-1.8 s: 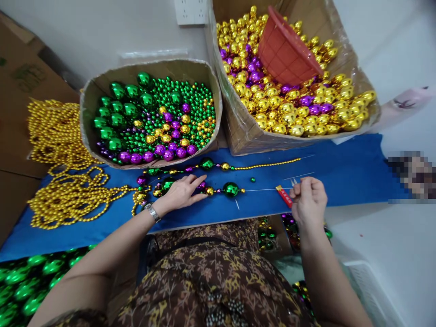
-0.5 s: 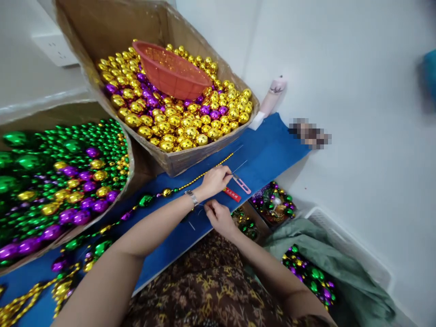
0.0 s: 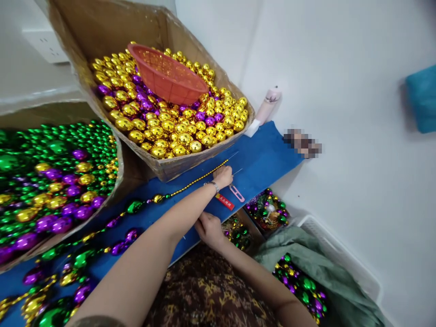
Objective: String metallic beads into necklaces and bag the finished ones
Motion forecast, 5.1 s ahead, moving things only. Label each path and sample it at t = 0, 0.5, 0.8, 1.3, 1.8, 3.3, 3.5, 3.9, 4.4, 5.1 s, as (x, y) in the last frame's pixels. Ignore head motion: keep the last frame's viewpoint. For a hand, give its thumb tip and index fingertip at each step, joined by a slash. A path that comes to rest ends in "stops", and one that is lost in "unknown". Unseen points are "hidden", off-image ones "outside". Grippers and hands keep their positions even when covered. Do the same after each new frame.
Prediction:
green, purple and gold bead necklace: (95, 245) (107, 233) (96, 241) (88, 254) stops
long beading needle: (236, 172) (212, 180) (162, 211) (142, 233) (153, 236) (156, 236) (156, 236) (156, 236) (158, 238) (156, 240)
left hand: (233, 176)/(231, 175) (204, 181)/(205, 182) (155, 214)/(160, 209) (147, 238)/(158, 230) (154, 242)/(162, 229) (156, 243)/(163, 231) (156, 244)/(163, 231) stops
right hand: (195, 219)/(194, 221) (197, 215)/(195, 217) (191, 216)/(192, 218) (170, 225)/(172, 228) stops

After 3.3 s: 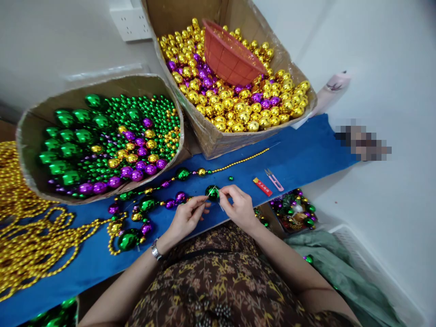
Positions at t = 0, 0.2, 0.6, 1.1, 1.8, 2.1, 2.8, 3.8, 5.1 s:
left hand: (205, 205)/(208, 197) (205, 206)/(208, 198) (205, 206)/(208, 198) (205, 208)/(210, 201) (206, 207)/(209, 200) (211, 209)/(212, 204) (212, 211)/(213, 206) stops

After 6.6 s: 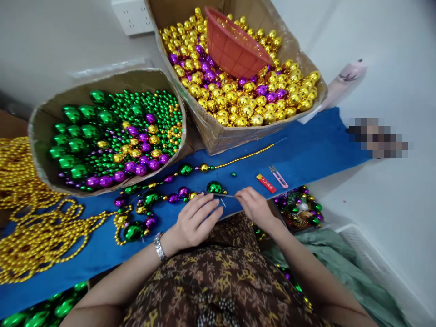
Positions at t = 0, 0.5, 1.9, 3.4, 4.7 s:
green, purple and gold bead necklace: (163, 193) (162, 193) (160, 191) (154, 195) (155, 194)
long beading needle: (225, 195) (276, 151) (274, 160) (218, 191) (219, 192)
left hand: (211, 216)/(223, 210) (222, 200)/(224, 188) (221, 178)/(220, 176) (189, 165)/(191, 162) (189, 168)/(191, 169)
right hand: (238, 198)/(234, 198) (262, 180)/(261, 184) (269, 189)/(267, 189) (234, 204)/(231, 205) (235, 205)/(231, 206)

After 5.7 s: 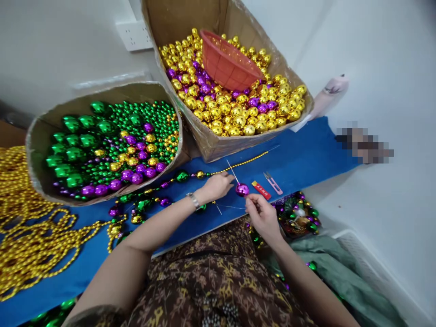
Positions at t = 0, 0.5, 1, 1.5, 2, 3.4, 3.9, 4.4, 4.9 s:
green, purple and gold bead necklace: (157, 195) (156, 200) (152, 201) (157, 199) (156, 199) (160, 198) (157, 199) (153, 201) (149, 205)
long beading needle: (234, 174) (220, 188) (213, 192) (215, 189) hidden (294, 162) (293, 165) (292, 168) (292, 168)
large purple bead: (242, 190) (229, 198) (222, 200) (221, 192) (223, 195) (216, 194) (208, 190) (201, 192) (204, 199)
small green bead: (211, 175) (203, 172) (198, 176) (214, 187) hidden hidden hidden hidden hidden
left hand: (231, 184)/(234, 183) (200, 169)/(204, 169) (195, 174)/(196, 173) (212, 182)/(214, 183) (226, 179)/(229, 179) (225, 174)/(223, 178) (209, 166)/(209, 171) (209, 166)/(207, 170) (218, 180)/(214, 187)
right hand: (248, 201)/(246, 200) (237, 205)/(235, 205) (230, 208)/(228, 209) (227, 197)/(224, 197) (224, 189)/(220, 187) (297, 169)/(299, 165) (274, 147)/(271, 147) (248, 177)/(234, 171) (215, 177)/(209, 176)

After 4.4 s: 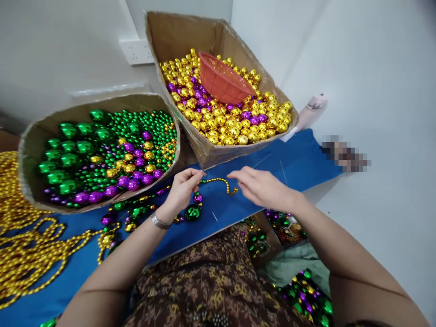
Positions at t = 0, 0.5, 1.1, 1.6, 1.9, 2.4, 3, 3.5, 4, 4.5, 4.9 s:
green, purple and gold bead necklace: (150, 207) (146, 211) (142, 212) (135, 218) (125, 224) (107, 247) (151, 214) (144, 215) stops
large purple bead: (198, 198) (201, 204) (184, 202) (186, 205) (182, 208) hidden hidden hidden hidden hidden hidden
left hand: (205, 172)/(203, 177) (214, 186)/(210, 192) (200, 183)/(198, 188) (205, 187)/(203, 190) (203, 181)/(201, 187) (198, 180)/(196, 186) (218, 200)/(211, 204) (196, 187)/(194, 194) (193, 195)/(202, 182) (191, 191)/(199, 178) (193, 195)/(200, 178)
right hand: (241, 183)/(228, 177) (211, 183)/(205, 182) (222, 187)/(224, 192) (198, 146)/(202, 159) (196, 110)/(195, 131) unknown

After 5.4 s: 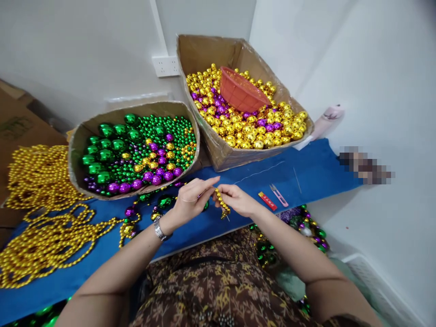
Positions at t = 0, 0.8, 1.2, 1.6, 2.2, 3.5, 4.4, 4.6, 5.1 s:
green, purple and gold bead necklace: (170, 202) (171, 202) (171, 201) (170, 203) (183, 204) (194, 211) (199, 202) (201, 201) (199, 198)
large purple bead: hidden (209, 194) (203, 197) (200, 194) (196, 139) (212, 166) hidden hidden hidden
left hand: (211, 190)/(220, 179) (197, 185)/(196, 192) (202, 183)/(202, 190) (200, 179)/(201, 187) (182, 61)/(177, 87) (218, 123)/(209, 145) (206, 150)/(205, 157) (211, 152)/(209, 161) (222, 163)/(217, 173)
right hand: (216, 194)/(215, 200) (216, 195)/(217, 202) (238, 171)/(238, 176) (231, 176)/(229, 178) (213, 107)/(223, 116) (220, 157)/(234, 160) (226, 175)/(228, 164) (228, 172)/(228, 170) (225, 169)/(222, 168)

